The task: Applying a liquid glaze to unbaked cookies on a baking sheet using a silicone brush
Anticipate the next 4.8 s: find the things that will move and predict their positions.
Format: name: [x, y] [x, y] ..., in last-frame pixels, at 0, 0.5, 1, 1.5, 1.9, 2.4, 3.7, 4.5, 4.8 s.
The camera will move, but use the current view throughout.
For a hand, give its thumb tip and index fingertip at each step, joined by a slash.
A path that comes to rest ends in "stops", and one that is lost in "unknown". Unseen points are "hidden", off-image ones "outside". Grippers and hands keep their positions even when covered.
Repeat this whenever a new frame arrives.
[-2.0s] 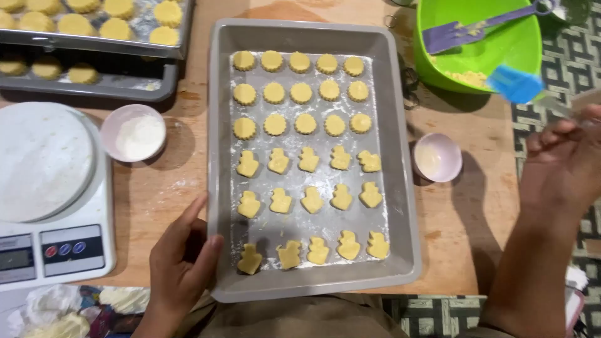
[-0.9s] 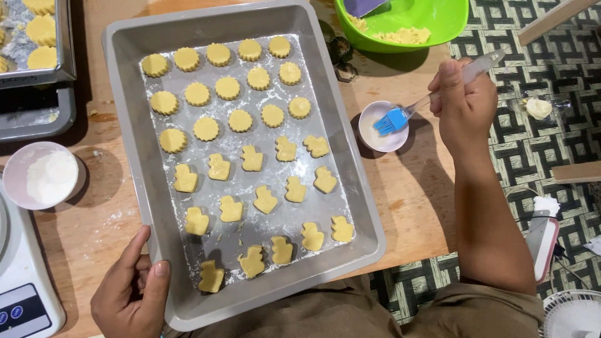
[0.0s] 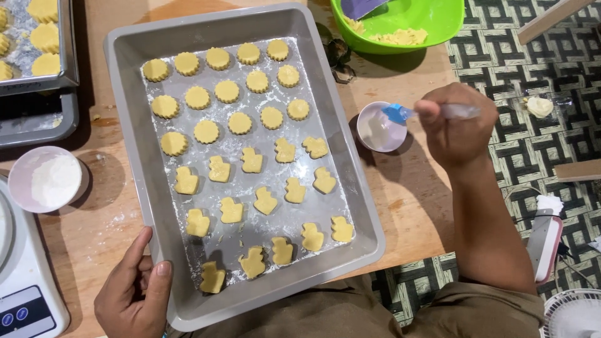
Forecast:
blue silicone brush with clear handle: [427, 113] [422, 121] [428, 120] [444, 111] [492, 97] [384, 194] [382, 176] [369, 200] [377, 174]
right hand: [426, 106]/[427, 113] [412, 115]/[418, 119] [420, 115]/[426, 117] [444, 98]/[437, 105] [547, 57]/[511, 82] [381, 186]/[377, 203] [371, 170]/[369, 184] [357, 198]/[360, 215] [366, 165]/[368, 185]

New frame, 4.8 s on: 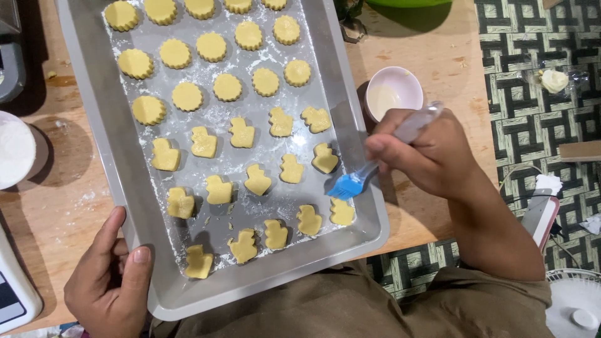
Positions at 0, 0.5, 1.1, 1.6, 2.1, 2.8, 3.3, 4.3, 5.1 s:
blue silicone brush with clear handle: [385, 152] [380, 157] [394, 147] [420, 122] [419, 146] [454, 63] [441, 74] [456, 88] [481, 76]
right hand: [373, 142]/[373, 165] [368, 141]/[366, 163] [388, 135]/[380, 154] [448, 121]/[423, 118] [473, 140]/[447, 140] [462, 42]/[436, 62] [433, 73]/[428, 70] [446, 79]/[451, 86] [483, 60]/[458, 73]

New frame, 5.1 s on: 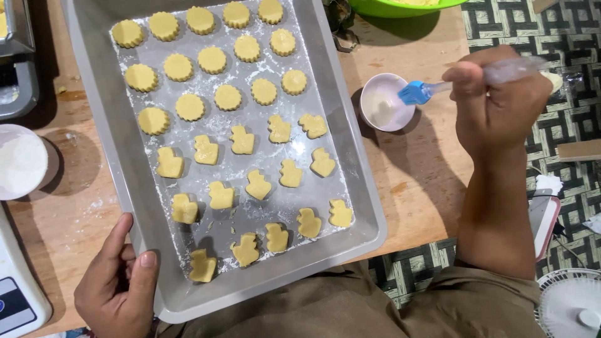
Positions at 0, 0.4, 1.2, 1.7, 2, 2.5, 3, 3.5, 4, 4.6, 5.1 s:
blue silicone brush with clear handle: [467, 80] [464, 76] [378, 179] [374, 181] [393, 160] [381, 175] [369, 180] [367, 189] [375, 180] [365, 170] [373, 161]
right hand: [466, 65]/[446, 78] [464, 60]/[448, 76] [371, 173]/[380, 199] [362, 182]/[368, 200] [391, 155]/[386, 175] [372, 171]/[373, 192] [361, 178]/[370, 201] [357, 191]/[357, 203] [366, 180]/[367, 195] [353, 168]/[352, 174] [361, 159]/[362, 169]

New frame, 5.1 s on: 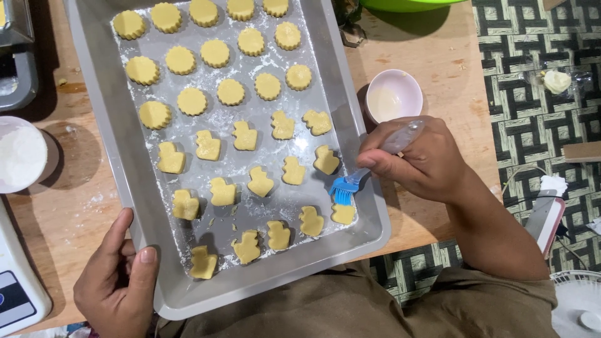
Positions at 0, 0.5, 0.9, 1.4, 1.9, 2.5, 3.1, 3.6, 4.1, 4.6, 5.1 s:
blue silicone brush with clear handle: [377, 161] [389, 166] [370, 170] [377, 157] [373, 179] [366, 167] [466, 93] [489, 71] [489, 63] [456, 70] [457, 69]
left hand: [150, 248]/[121, 216] [150, 248]/[120, 216] [149, 248]/[121, 217] [150, 247]/[121, 215] [149, 247]/[121, 215] [148, 247]/[120, 216] [151, 248]/[122, 216] [154, 248]/[129, 218] stops
right hand: [364, 158]/[365, 168] [382, 162]/[380, 179] [361, 166]/[364, 178] [367, 151]/[365, 163] [364, 176]/[369, 195] [355, 163]/[357, 176] [531, 56]/[489, 75] [532, 39]/[511, 47] [547, 41]/[520, 50] [485, 39]/[469, 60] [469, 45]/[455, 62]

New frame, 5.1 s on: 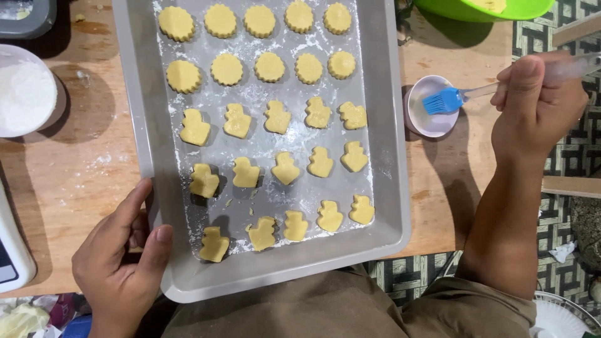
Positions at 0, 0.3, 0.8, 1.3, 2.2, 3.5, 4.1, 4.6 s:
blue silicone brush with clear handle: [507, 85] [508, 86] [494, 95] [490, 103] [495, 104] [525, 106] [546, 104] [513, 130]
right hand: [530, 63]/[503, 77] [535, 62]/[504, 76] [492, 89]/[486, 89] [477, 98]/[487, 92] [487, 94]/[493, 96] [535, 83]/[514, 102] [585, 75]/[546, 96] [583, 102]/[545, 117]

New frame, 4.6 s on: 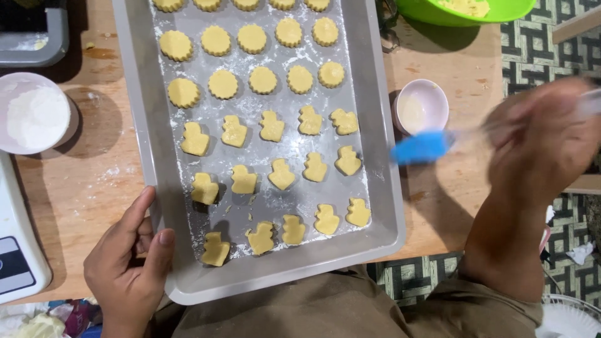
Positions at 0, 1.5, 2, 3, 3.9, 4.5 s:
blue silicone brush with clear handle: [498, 128] [387, 191] [382, 205] [383, 196] [422, 141] [415, 141]
right hand: [561, 97]/[528, 113] [383, 188]/[378, 202] [372, 206]/[369, 216] [379, 189]/[374, 206] [463, 148]/[432, 137] [454, 131]/[433, 128]

